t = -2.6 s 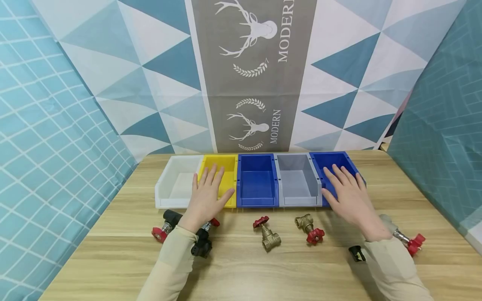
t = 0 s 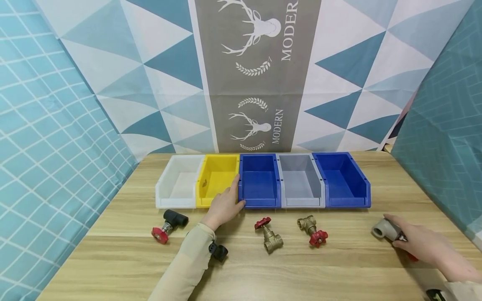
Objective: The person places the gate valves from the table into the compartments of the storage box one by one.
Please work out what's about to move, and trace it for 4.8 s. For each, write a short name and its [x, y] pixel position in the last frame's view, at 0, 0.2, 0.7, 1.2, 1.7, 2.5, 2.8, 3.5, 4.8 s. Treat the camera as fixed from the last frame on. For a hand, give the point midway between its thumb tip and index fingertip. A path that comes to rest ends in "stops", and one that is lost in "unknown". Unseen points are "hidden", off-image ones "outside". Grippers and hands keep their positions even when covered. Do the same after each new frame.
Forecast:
gray plastic gate valve with red handwheel: [395, 236] [395, 235] [389, 232] [377, 218] [361, 199] [345, 184] [341, 181] [336, 179] [336, 182]
right hand: [388, 231] [388, 232] [382, 227] [369, 215] [356, 197] [341, 178] [339, 176] [334, 175] [335, 180]

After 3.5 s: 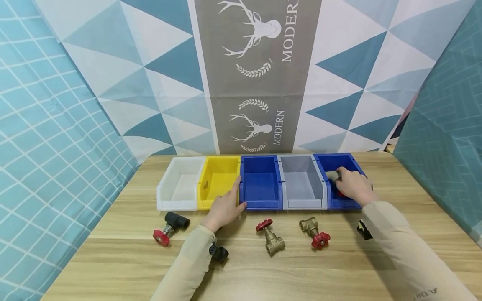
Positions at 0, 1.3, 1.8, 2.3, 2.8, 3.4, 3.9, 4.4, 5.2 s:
right hand: [336, 176] [337, 181] [337, 179] [341, 175] [329, 190] [307, 216] [304, 222] [304, 228] [303, 230]

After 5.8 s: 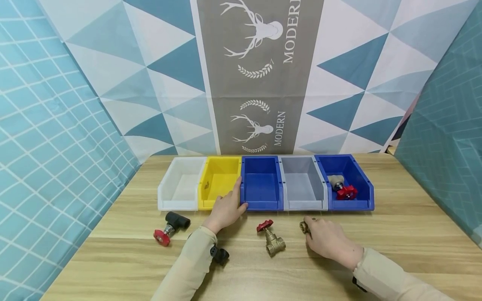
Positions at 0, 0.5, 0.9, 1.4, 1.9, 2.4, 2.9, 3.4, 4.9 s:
brass gate valve with red handwheel: [310, 229] [310, 229] [310, 228] [311, 228] [310, 227] [308, 219] [304, 205] [300, 189] [297, 190]
right hand: [304, 230] [304, 231] [306, 229] [307, 229] [305, 226] [303, 219] [300, 205] [296, 188] [293, 187]

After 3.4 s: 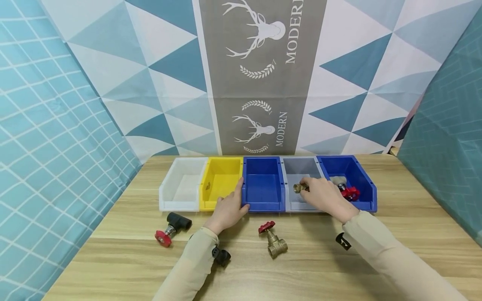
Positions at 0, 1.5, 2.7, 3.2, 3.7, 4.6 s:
right hand: [298, 189] [295, 188] [294, 191] [296, 188] [287, 199] [269, 244]

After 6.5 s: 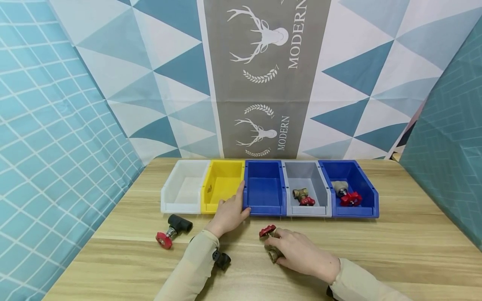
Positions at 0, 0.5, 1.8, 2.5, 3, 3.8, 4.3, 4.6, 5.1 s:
brass gate valve with red handwheel: [272, 243] [273, 243] [266, 203] [263, 190] stops
right hand: [267, 257] [268, 257] [257, 212] [254, 195] [253, 194] [253, 196] [254, 197] [254, 196] [245, 196]

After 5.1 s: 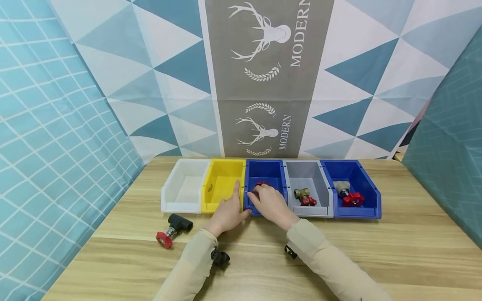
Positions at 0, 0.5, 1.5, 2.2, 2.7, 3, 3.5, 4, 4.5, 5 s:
black gate valve with red handwheel: hidden [210, 240] [210, 240] [212, 239] [213, 239] [213, 239] [216, 235] [219, 230] [218, 227] [219, 220]
left hand: [240, 196] [235, 197] [212, 231] [210, 254] [207, 260] [207, 259] [213, 254] [217, 244] [219, 237] [223, 226]
right hand: [246, 195] [241, 200] [243, 208] stops

